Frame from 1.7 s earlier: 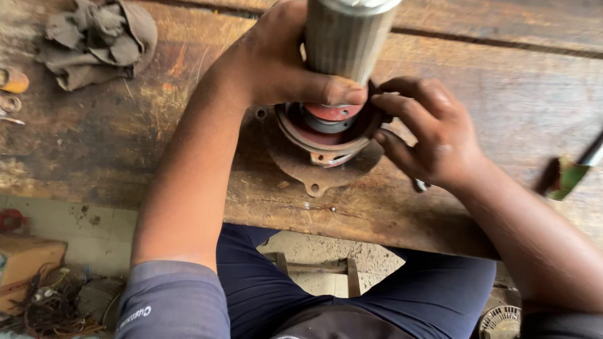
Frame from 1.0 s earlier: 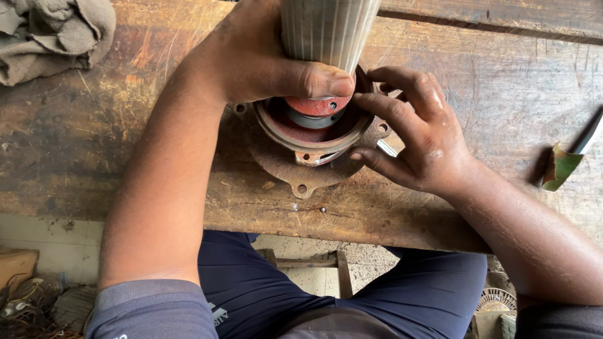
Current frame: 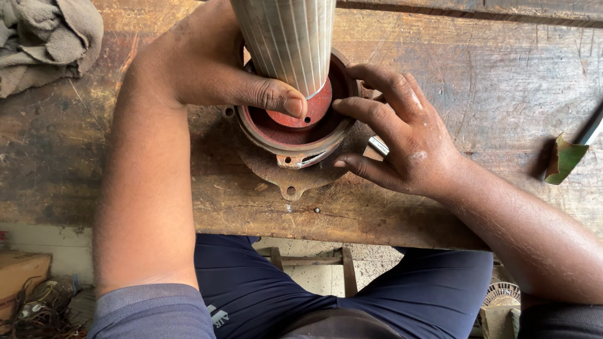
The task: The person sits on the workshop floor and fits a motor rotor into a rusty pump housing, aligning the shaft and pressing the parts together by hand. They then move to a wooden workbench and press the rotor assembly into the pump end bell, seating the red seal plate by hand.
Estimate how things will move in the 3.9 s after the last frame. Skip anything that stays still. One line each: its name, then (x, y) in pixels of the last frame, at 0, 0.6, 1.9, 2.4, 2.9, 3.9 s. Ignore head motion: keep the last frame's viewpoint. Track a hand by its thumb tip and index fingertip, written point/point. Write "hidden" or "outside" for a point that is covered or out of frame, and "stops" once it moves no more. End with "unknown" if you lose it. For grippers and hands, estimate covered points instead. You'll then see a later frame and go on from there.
left hand: (292, 118)/(304, 47) (303, 121)/(313, 38) (277, 110)/(296, 13) (285, 117)/(300, 16) (279, 134)/(303, 42) (285, 116)/(300, 28)
right hand: (336, 162)/(341, 100) (338, 160)/(344, 99) (337, 161)/(349, 84) (335, 162)/(344, 90) (337, 155)/(343, 94) (340, 151)/(349, 87)

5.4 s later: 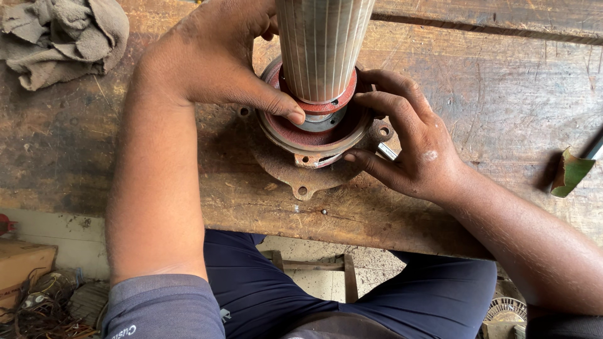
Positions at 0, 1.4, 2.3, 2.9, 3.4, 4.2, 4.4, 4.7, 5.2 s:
ribbed steel motor rotor: (322, 45) (322, 45) (322, 45) (322, 45) (322, 45) (322, 45) (323, 48) (317, 49) (298, 56)
left hand: (298, 122)/(318, 25) (297, 133)/(321, 67) (291, 118)/(316, 22) (286, 119)/(299, 44) (287, 121)/(309, 40) (302, 116)/(327, 24) (297, 73)/(310, 25) (289, 74)/(294, 23) (294, 78)/(282, 38)
right hand: (349, 155)/(362, 92) (355, 152)/(341, 110) (348, 156)/(365, 84) (349, 155)/(361, 87) (348, 156)/(361, 86) (346, 161)/(361, 86) (344, 165)/(359, 87) (353, 154)/(370, 79) (355, 156)/(377, 68)

